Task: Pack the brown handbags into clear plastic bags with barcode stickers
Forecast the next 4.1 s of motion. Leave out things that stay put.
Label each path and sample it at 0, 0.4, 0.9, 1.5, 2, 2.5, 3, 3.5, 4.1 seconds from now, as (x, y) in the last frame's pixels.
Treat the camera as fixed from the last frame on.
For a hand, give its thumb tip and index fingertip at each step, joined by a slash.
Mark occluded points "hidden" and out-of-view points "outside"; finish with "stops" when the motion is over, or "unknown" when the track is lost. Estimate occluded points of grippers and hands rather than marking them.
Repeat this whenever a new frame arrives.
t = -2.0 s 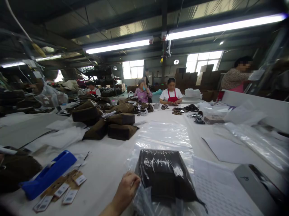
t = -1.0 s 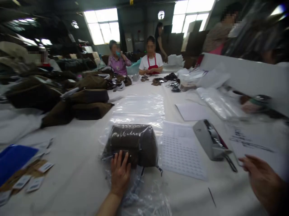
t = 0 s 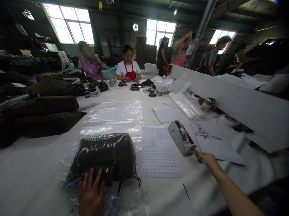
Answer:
brown handbag packed in clear plastic: hidden hidden (103, 160) (100, 165) (95, 173) (95, 186) (95, 189) (96, 181) (98, 178)
right hand: (196, 152)/(201, 157) (191, 141)/(192, 137) (188, 153)/(191, 146) (91, 177)/(84, 169) (143, 188)/(135, 207) outside/(111, 206) (91, 206)/(85, 194) (93, 188)/(93, 174) (98, 183)/(102, 177)

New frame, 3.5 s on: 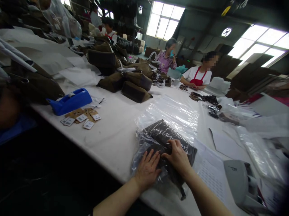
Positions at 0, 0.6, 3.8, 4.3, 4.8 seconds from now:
brown handbag with wrapped handles: (138, 81) (138, 81) (139, 82) (136, 103) (145, 155)
left hand: (161, 170)/(161, 156) (159, 170)/(161, 156) (132, 70)/(131, 71) (117, 87)/(114, 86) unknown
right hand: (166, 152)/(168, 143) (163, 151)/(168, 150) unknown

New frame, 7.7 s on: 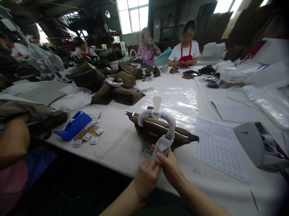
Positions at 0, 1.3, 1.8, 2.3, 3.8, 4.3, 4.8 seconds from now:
brown handbag with wrapped handles: (160, 133) (158, 127) (159, 127) (160, 127) (165, 133) (151, 127) (152, 126)
left hand: (158, 166)/(162, 161) (176, 164)/(170, 166) unknown
right hand: (159, 152)/(159, 144) outside outside (269, 167)/(274, 174) unknown

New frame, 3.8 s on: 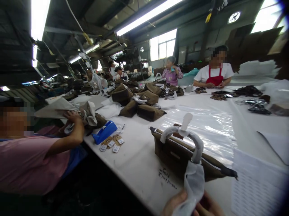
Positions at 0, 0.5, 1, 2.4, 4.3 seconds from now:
brown handbag with wrapped handles: (187, 159) (172, 148) (173, 149) outside (186, 190)
left hand: (185, 190)/(196, 212) (167, 132)/(175, 123) (148, 130)/(155, 128) outside (161, 158)/(157, 152)

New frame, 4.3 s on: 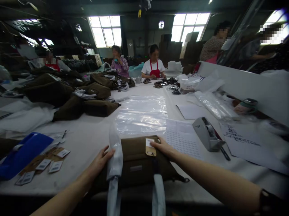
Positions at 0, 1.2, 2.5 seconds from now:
brown handbag with wrapped handles: (138, 163) (142, 147) (143, 148)
left hand: (113, 149)/(111, 145) (127, 147)/(124, 134) (139, 150)/(136, 136)
right hand: (152, 142)/(154, 137) (154, 145)/(150, 138) (145, 149)/(146, 137)

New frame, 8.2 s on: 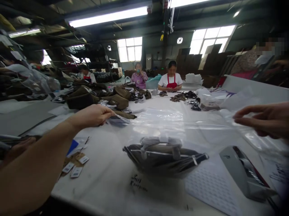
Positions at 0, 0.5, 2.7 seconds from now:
clear plastic bag: (165, 144) hidden (163, 150)
barcode sticker sheet: (212, 183) (212, 183) (207, 171)
left hand: (116, 116)/(114, 119) (109, 123)/(113, 115) unknown

